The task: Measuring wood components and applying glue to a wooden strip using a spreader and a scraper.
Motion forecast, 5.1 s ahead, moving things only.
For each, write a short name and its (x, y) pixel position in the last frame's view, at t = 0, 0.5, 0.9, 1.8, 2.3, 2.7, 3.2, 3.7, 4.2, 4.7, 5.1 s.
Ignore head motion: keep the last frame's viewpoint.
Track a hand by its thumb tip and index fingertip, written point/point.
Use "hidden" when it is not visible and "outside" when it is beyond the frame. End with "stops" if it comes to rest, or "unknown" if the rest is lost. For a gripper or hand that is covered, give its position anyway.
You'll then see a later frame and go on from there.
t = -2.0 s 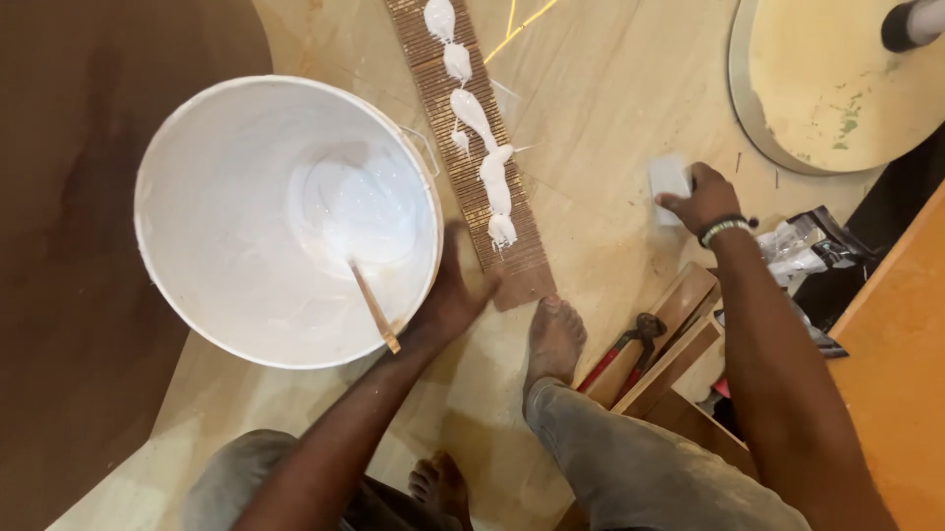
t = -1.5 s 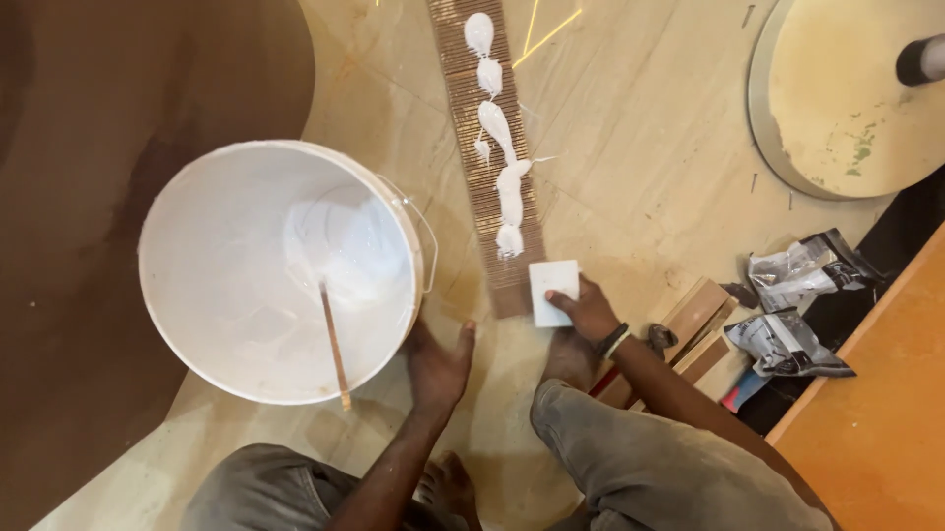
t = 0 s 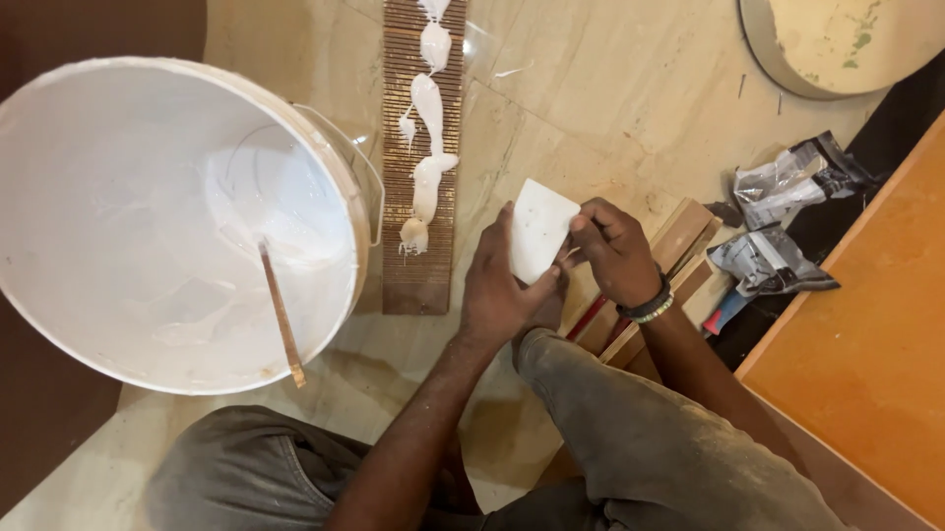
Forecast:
white plastic spreader card: (540, 230) (518, 253) (535, 232) outside outside outside outside outside outside outside outside
grooved wooden strip: (422, 118) (422, 118) (422, 118) (417, 92) (410, 88) (416, 91) (415, 88) (419, 93) stops
left hand: (556, 276)/(504, 205) (503, 274)/(532, 267) (509, 253)/(524, 260) (455, 258)/(397, 246) (450, 257)/(408, 247) (454, 263)/(407, 252) (454, 261)/(405, 251) (454, 262)/(407, 255) (454, 263)/(403, 251) stops
right hand: (572, 223)/(568, 234) (557, 236)/(556, 247) (580, 223)/(574, 219) outside outside outside outside outside outside outside outside

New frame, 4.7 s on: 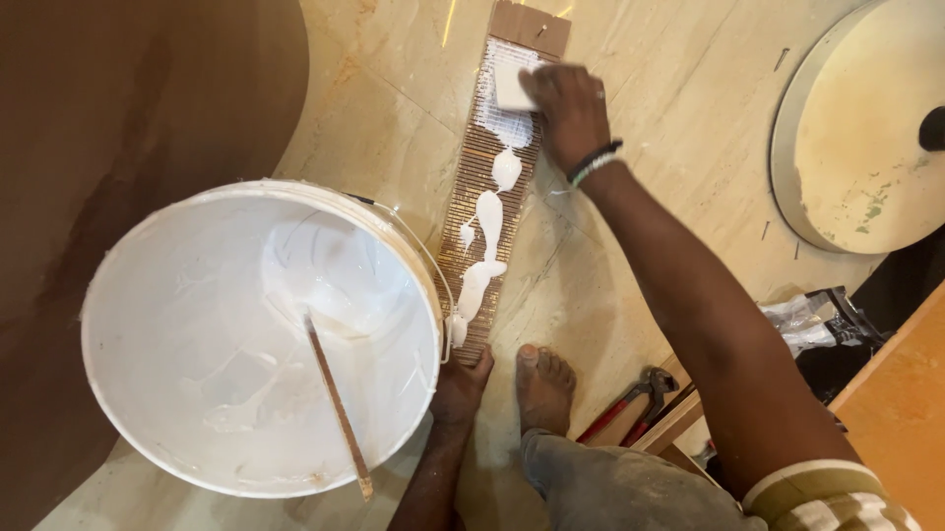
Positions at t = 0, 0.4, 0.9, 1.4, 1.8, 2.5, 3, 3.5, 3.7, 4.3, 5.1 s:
white plastic spreader card: (515, 87) (534, 63) (514, 157) (487, 192) (469, 179) (509, 86) (555, 120) (480, 141) (532, 87) (552, 83) (540, 99)
grooved wooden strip: (492, 193) (493, 192) (494, 191) (495, 192) (494, 192) (494, 190) (505, 208) stops
left hand: (488, 346)/(442, 326) (489, 346)/(442, 325) (490, 343)/(449, 328) (490, 344)/(449, 328) (491, 343)/(449, 329) (491, 344)/(442, 324) (507, 361)/(451, 332) stops
right hand: (544, 109)/(520, 79) (565, 86)/(544, 60) (541, 169)/(518, 142) (518, 202)/(495, 176) (503, 185)/(480, 154) (531, 124)/(515, 99) (568, 125)/(562, 116) (518, 153)/(500, 123) (562, 118)/(539, 88) (589, 98)/(566, 76) (573, 121)/(552, 95)

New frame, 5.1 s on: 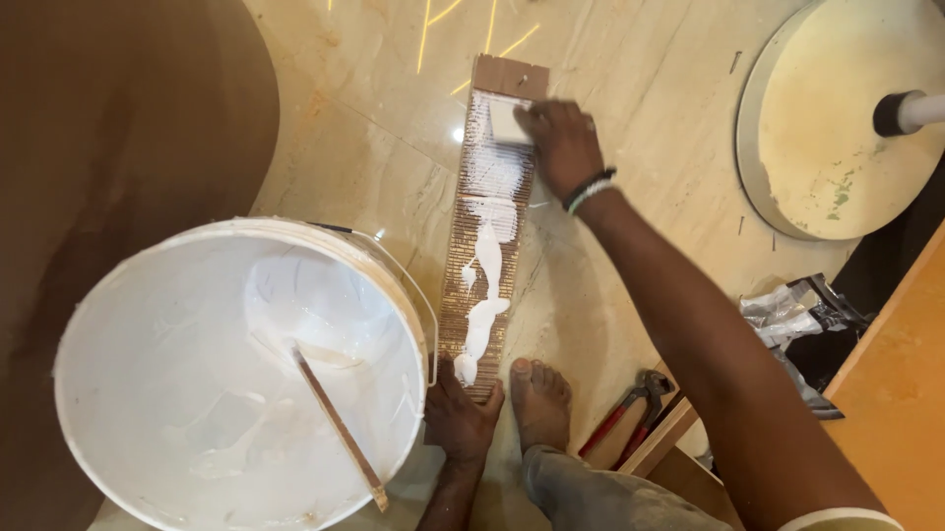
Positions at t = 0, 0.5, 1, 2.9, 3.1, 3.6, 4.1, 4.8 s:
white plastic spreader card: (509, 122) (559, 192) (657, 230) (526, 156) (558, 214) (575, 275) (553, 273) (543, 264)
grooved wooden strip: (484, 232) (493, 230) (513, 220) (485, 232) (485, 232) (485, 232) (483, 241) (491, 248)
left hand: (499, 385)/(442, 356) (542, 310)/(478, 284) (488, 131)/(482, 133) unknown
right hand: (544, 141)/(520, 118) (572, 215)/(557, 191) (659, 239)/(648, 233) (523, 167)/(524, 157) (559, 221)/(561, 203) (581, 280)/(581, 260) (552, 281)/(553, 268) (541, 273)/(541, 260)

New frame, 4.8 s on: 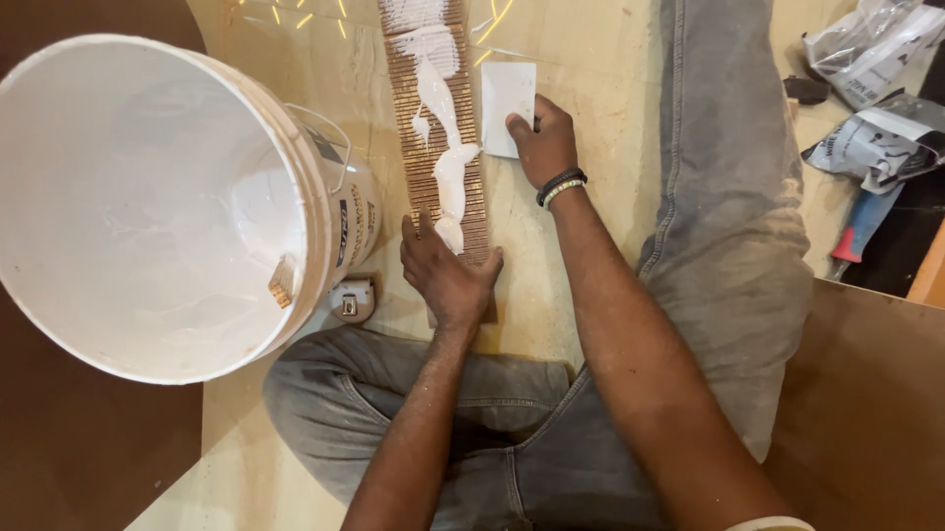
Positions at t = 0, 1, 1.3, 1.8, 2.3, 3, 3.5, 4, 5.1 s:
white plastic spreader card: (508, 108) (419, 89) (432, 193) (419, 205) (434, 242) (451, 300) (446, 297) (469, 279) (427, 176)
grooved wooden strip: (437, 106) (427, 151) stops
left hand: (497, 252)/(419, 212) (484, 325)/(412, 272) (472, 324)/(411, 275) (457, 319)/(411, 280) (442, 302)/(424, 291) (442, 307)/(425, 302) (442, 310)/(426, 303) (447, 318)/(423, 307) (449, 320)/(426, 312)
right hand: (508, 118)/(506, 106) (437, 116)/(417, 101) (461, 209)/(442, 191) (455, 223)/(428, 200) (472, 257)/(441, 242) (481, 292)/(454, 279) (479, 291)/(449, 279) (499, 282)/(474, 273) (473, 191)/(446, 182)

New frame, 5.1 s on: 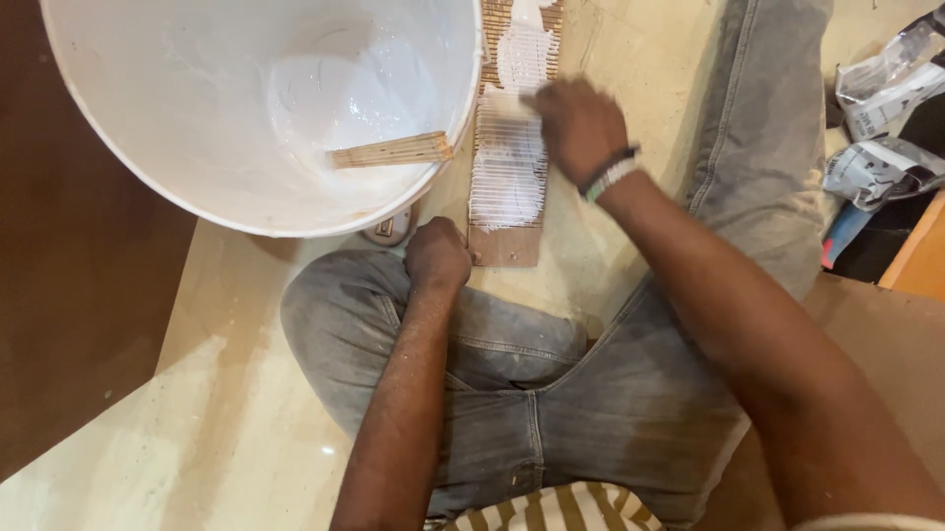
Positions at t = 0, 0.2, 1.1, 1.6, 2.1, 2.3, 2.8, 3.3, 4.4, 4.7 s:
white plastic spreader card: (505, 102) (497, 84) (549, 46) (540, 59) (527, 91) outside outside outside outside outside
left hand: (481, 259)/(455, 248) (479, 261)/(455, 249) (477, 269)/(452, 254) (484, 256)/(460, 244) (532, 162)/(491, 123) (524, 162)/(491, 127) (484, 132)/(470, 117) (492, 128)/(482, 123) (491, 140)/(493, 138) (498, 142)/(496, 135)
right hand: (548, 127)/(522, 112) (535, 93)/(511, 80) (574, 76)/(553, 55) (576, 88)/(550, 66) (564, 90)/(545, 62) (567, 23)/outside outside outside outside outside

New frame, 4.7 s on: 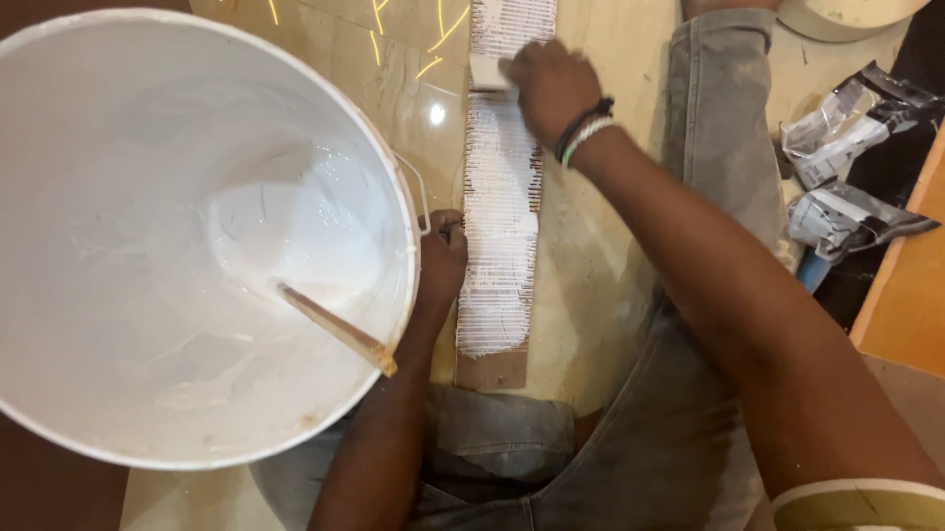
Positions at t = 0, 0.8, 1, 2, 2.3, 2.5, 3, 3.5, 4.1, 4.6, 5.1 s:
white plastic spreader card: (490, 72) (512, 167) (531, 259) (481, 125) (497, 82) (496, 123) (498, 201) (507, 300) (498, 243) (499, 342) (516, 345)
left hand: (459, 227)/(456, 219) (465, 227)/(457, 214) (464, 227)/(459, 217) (461, 235)/(458, 224) (463, 231)/(460, 222) (465, 232)/(461, 222) (472, 226)/(466, 216) (475, 226)/(466, 218) (458, 233)/(462, 224) (458, 231)/(462, 225) (470, 243)/(464, 246)
right hand: (530, 83)/(504, 64) (553, 179)/(526, 160) (563, 248)/(538, 230) (517, 132)/(495, 117) (535, 114)/(511, 94) (526, 156)/(506, 134) (533, 219)/(512, 196) (537, 317)/(520, 290) (534, 272)/(507, 246) (536, 355)/(505, 331) (550, 360)/(524, 340)

